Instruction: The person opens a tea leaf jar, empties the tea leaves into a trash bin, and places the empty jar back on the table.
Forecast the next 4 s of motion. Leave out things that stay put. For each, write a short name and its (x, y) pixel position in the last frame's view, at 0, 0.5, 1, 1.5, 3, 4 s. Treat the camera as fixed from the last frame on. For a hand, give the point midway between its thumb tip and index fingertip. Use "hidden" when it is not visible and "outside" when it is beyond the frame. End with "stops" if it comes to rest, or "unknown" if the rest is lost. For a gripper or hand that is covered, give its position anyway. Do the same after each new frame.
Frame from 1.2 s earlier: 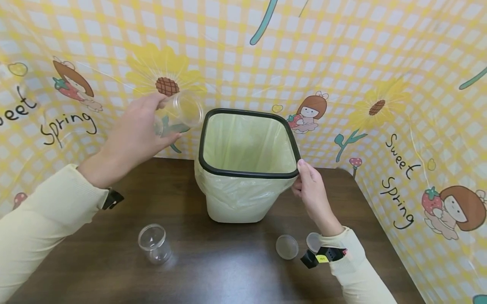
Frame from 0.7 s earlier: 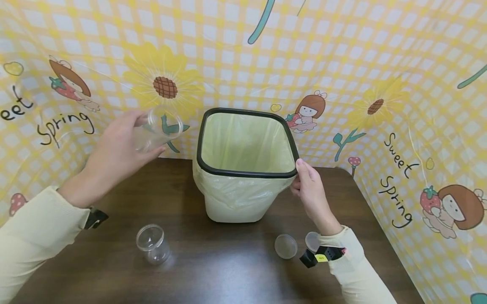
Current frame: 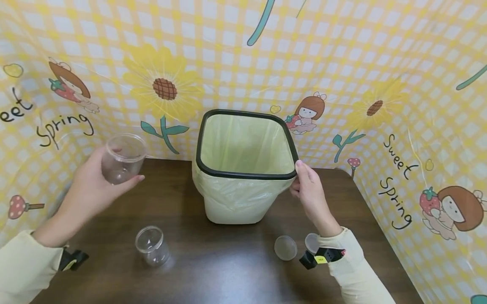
large clear plastic jar: (123, 158) (104, 189) (98, 212) (100, 227) (101, 238) hidden
left hand: (127, 164) (110, 192) (107, 215) (109, 226) (110, 239) unknown

